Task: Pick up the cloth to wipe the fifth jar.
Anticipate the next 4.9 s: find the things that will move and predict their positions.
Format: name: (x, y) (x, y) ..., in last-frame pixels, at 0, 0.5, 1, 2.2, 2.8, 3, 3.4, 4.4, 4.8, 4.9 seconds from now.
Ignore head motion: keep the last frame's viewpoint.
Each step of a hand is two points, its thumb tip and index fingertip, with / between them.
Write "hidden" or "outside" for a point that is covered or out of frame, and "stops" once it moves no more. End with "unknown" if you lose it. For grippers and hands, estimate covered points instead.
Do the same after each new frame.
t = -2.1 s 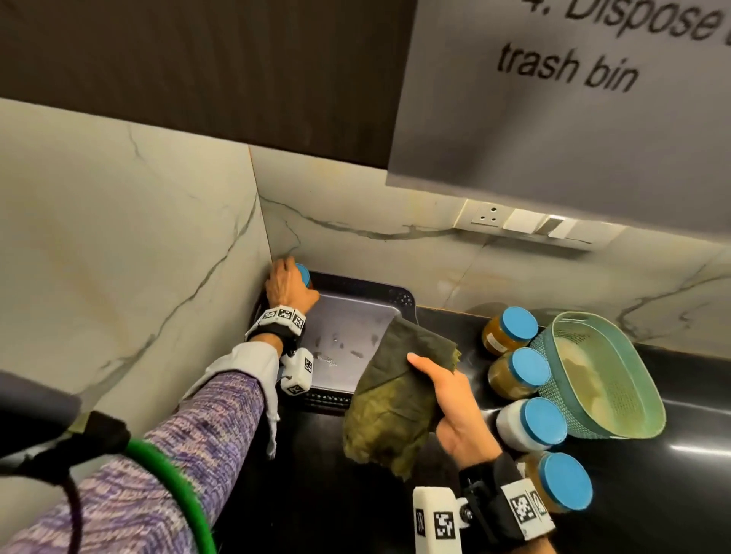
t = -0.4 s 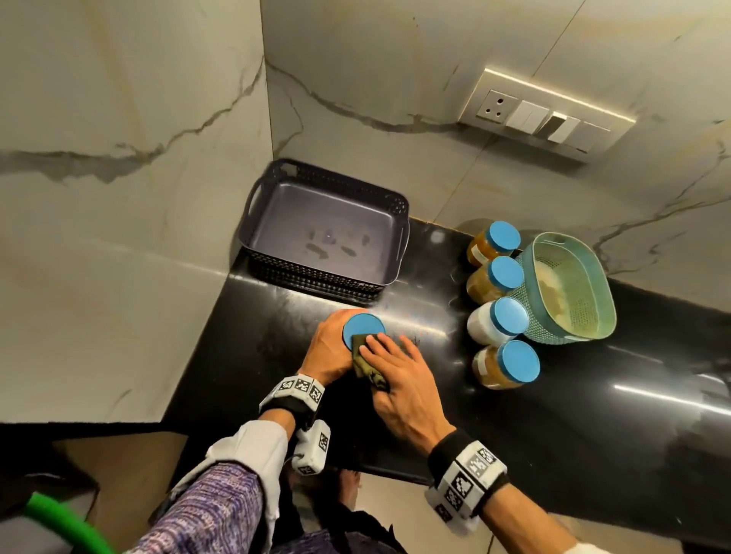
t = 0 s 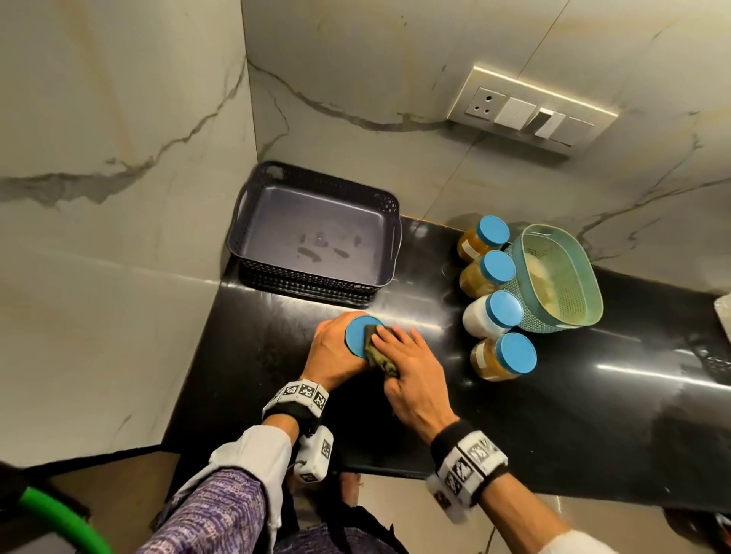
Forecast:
blue-lidded jar of red-orange powder: (361, 340) (364, 338) (365, 339) (371, 267) (378, 255) (380, 258) (408, 280) (388, 268) (408, 274) (429, 283)
olive green cloth: (382, 354) (374, 370) (382, 366) (421, 286) (420, 277) (416, 274) (464, 301) (437, 288) (460, 287) (492, 294)
left hand: (376, 348)/(373, 320) (369, 341)/(367, 320) (373, 347)/(368, 320) (388, 256)/(397, 220) (395, 235)/(399, 199) (399, 229)/(402, 214) (433, 254)/(441, 227) (434, 241)/(429, 204) (424, 235)/(425, 220) (434, 264)/(435, 224)
right hand: (394, 380)/(371, 339) (380, 397)/(363, 349) (389, 394)/(368, 351) (404, 284)/(409, 225) (407, 309)/(417, 218) (372, 303)/(424, 213) (394, 318)/(440, 235) (375, 288)/(443, 202) (386, 302)/(461, 206) (406, 306)/(470, 212)

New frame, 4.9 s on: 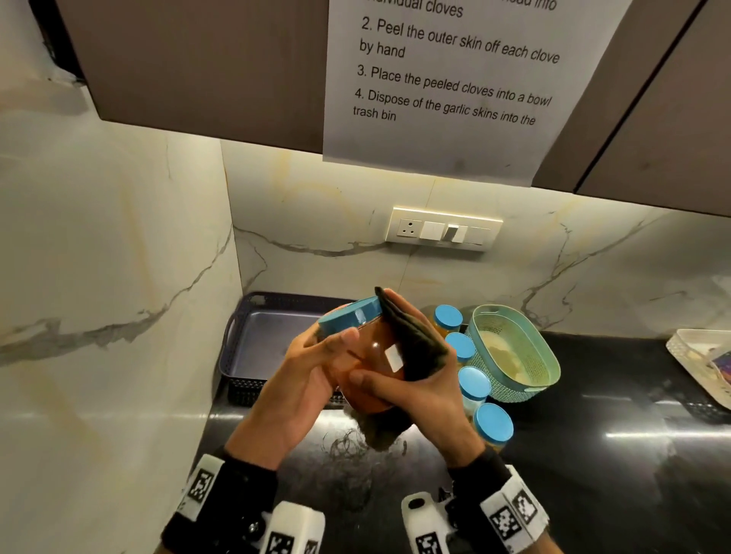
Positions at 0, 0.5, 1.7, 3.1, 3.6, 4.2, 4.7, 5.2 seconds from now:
blue-lidded jar of red-orange powder: (367, 355) (346, 363) (355, 361) (347, 358) (336, 349) (349, 347) (324, 341) (349, 328)
olive green cloth: (413, 356) (387, 363) (399, 357) (391, 379) (378, 344) (394, 356) (360, 360) (389, 340)
left hand: (355, 338)/(366, 315) (358, 337)/(372, 316) (359, 326)/(371, 311) (348, 325)/(359, 298) (346, 311)/(354, 298) (345, 321)/(366, 307) (320, 296)/(351, 299) (361, 286)/(355, 281)
right hand: (356, 376)/(387, 303) (353, 360)/(376, 306) (349, 381)/(380, 306) (339, 396)/(373, 320) (331, 360)/(361, 298) (348, 371)/(374, 294) (337, 372)/(332, 321) (383, 307)/(378, 272)

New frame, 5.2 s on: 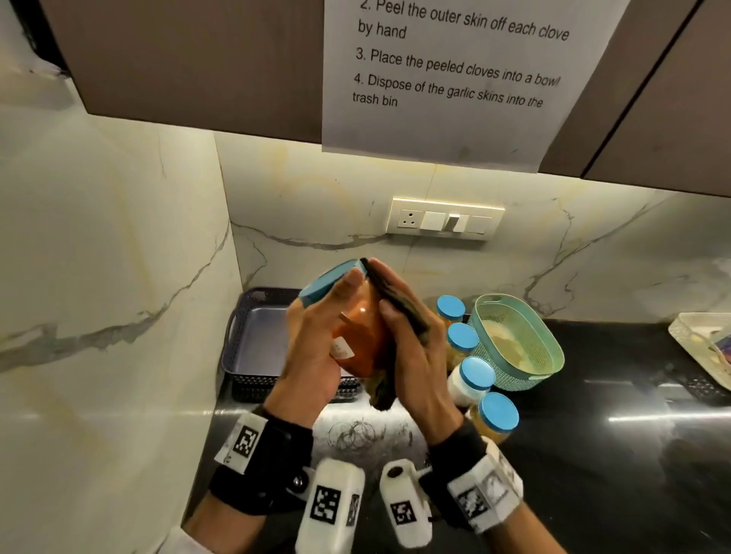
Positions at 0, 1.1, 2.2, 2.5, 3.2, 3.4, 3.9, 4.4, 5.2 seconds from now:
blue-lidded jar of red-orange powder: (354, 323) (380, 313) (369, 326) (383, 325) (358, 308) (351, 307) (332, 325) (371, 314) (341, 296)
olive green cloth: (395, 334) (428, 342) (415, 332) (414, 381) (396, 348) (399, 335) (377, 337) (416, 347) (372, 337)
left hand: (366, 280)/(358, 275) (387, 285)/(378, 268) (380, 281)/(378, 277) (387, 301)/(397, 266) (358, 269)/(369, 284) (362, 261)/(362, 267) (346, 265)/(343, 273) (368, 295)/(372, 270) (352, 257)/(353, 281)
right hand: (389, 301)/(382, 265) (375, 367)/(408, 280) (356, 355)/(398, 283) (401, 343)/(407, 274) (354, 383)/(335, 350) (372, 336)/(366, 298) (354, 341)/(344, 288) (369, 354)/(403, 263) (339, 366)/(322, 339)

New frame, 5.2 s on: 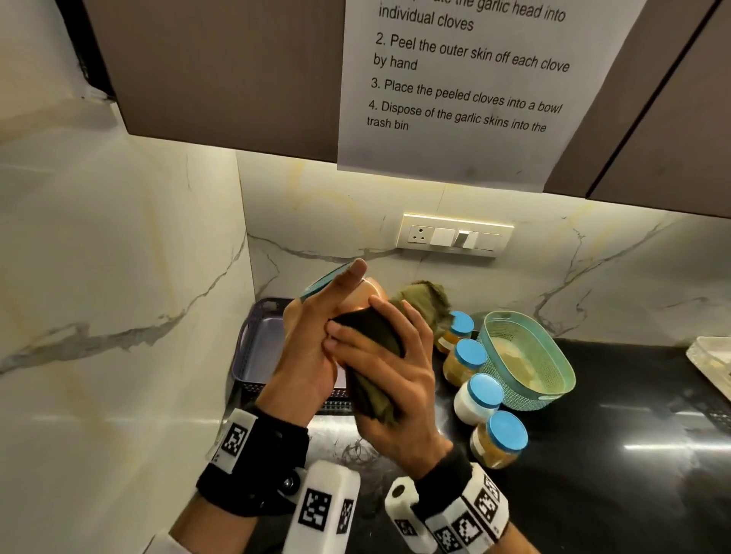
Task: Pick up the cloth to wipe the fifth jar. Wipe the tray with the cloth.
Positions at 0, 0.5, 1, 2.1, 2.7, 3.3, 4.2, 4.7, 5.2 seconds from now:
blue-lidded jar of red-orange powder: (352, 306) (354, 318) (348, 306) (407, 349) (497, 459) (523, 480) stops
olive green cloth: (380, 346) (379, 372) (364, 388) (430, 429) (570, 496) (588, 495) (431, 434) (386, 418) (401, 416)
dark perforated plastic tray: (300, 350) (300, 350) (300, 350) (300, 350) (300, 350) (300, 350) (300, 350) (300, 350) (312, 371)
left hand: (363, 269)/(364, 292) (348, 282)/(358, 271) (389, 300)/(336, 265) (444, 359)/(411, 322) (533, 484)/(500, 437) (560, 507)/(521, 453) (412, 422)/(417, 419) (316, 392)/(309, 377) (324, 425)/(324, 420)
right hand: (348, 374)/(333, 346) (395, 281)/(366, 265) (379, 324)/(342, 318) (474, 380)/(439, 371) (600, 459)/(578, 448) (592, 453)/(578, 450) (447, 396)/(435, 395) (399, 387)/(391, 386) (405, 385)/(400, 385)

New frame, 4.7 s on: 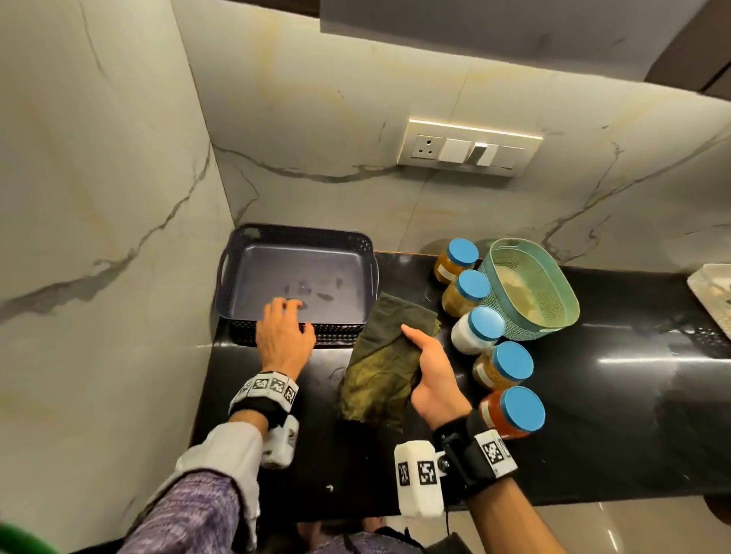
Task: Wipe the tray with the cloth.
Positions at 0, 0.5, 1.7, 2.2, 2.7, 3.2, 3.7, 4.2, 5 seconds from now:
olive green cloth: (385, 361) (400, 358) (380, 340) (358, 356) (374, 335) (343, 348) (299, 369) (334, 400) (321, 360)
dark perforated plastic tray: (298, 280) (303, 304) (330, 375) (331, 371) (331, 372) (333, 368) (334, 366) (338, 368) (350, 369)
left hand: (308, 330)/(300, 314) (319, 361)/(318, 356) (266, 408)/(252, 375) (267, 406)/(250, 368) (267, 406)/(251, 368) (263, 408)/(254, 371) (265, 402)/(252, 379) (264, 399)/(256, 377) (266, 376)/(271, 352)
right hand: (399, 329)/(390, 327) (405, 326)/(400, 325) (362, 338)/(364, 328) (334, 374)/(328, 342) (376, 326)/(372, 313) (338, 338)/(332, 313) (283, 385)/(258, 364) (332, 420)/(313, 429) (306, 379)/(289, 378)

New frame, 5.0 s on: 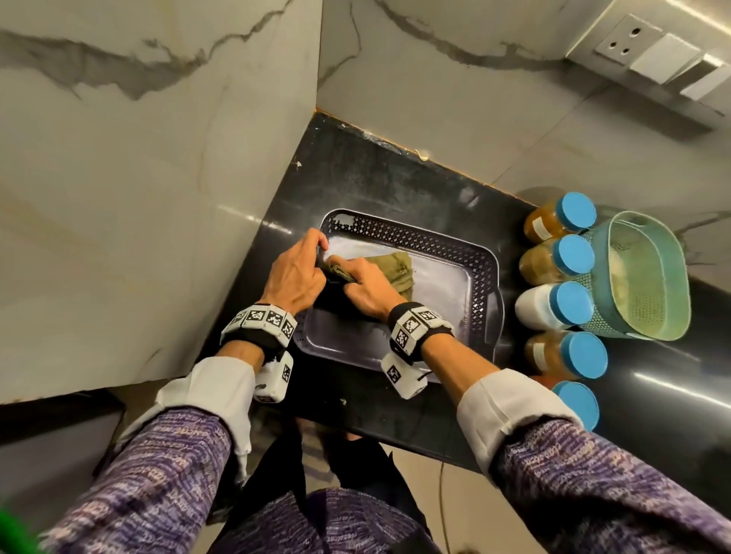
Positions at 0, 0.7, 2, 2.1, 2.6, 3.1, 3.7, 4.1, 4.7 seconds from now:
olive green cloth: (372, 278) (384, 317) (411, 271) (401, 277) (386, 353) (404, 258) (379, 317) (350, 277) (368, 288)
dark perforated plastic tray: (397, 297) (404, 329) (400, 298) (400, 297) (404, 301) (403, 304) (404, 309) (407, 287) (400, 296)
left hand: (311, 274)/(323, 250) (363, 256)/(393, 212) (331, 276)/(334, 269) (331, 277)/(334, 268) (336, 277)/(340, 269) (336, 275)/(344, 260) (374, 236)/(378, 226) (320, 273)/(310, 250) (314, 259)/(316, 256)
right hand: (351, 292)/(332, 284) (346, 313)/(338, 300) (417, 265)/(403, 252) (403, 273)/(390, 262) (390, 352)/(383, 351) (397, 251)/(390, 244) (347, 318)/(333, 309) (351, 274)/(343, 275) (370, 261)/(365, 260)

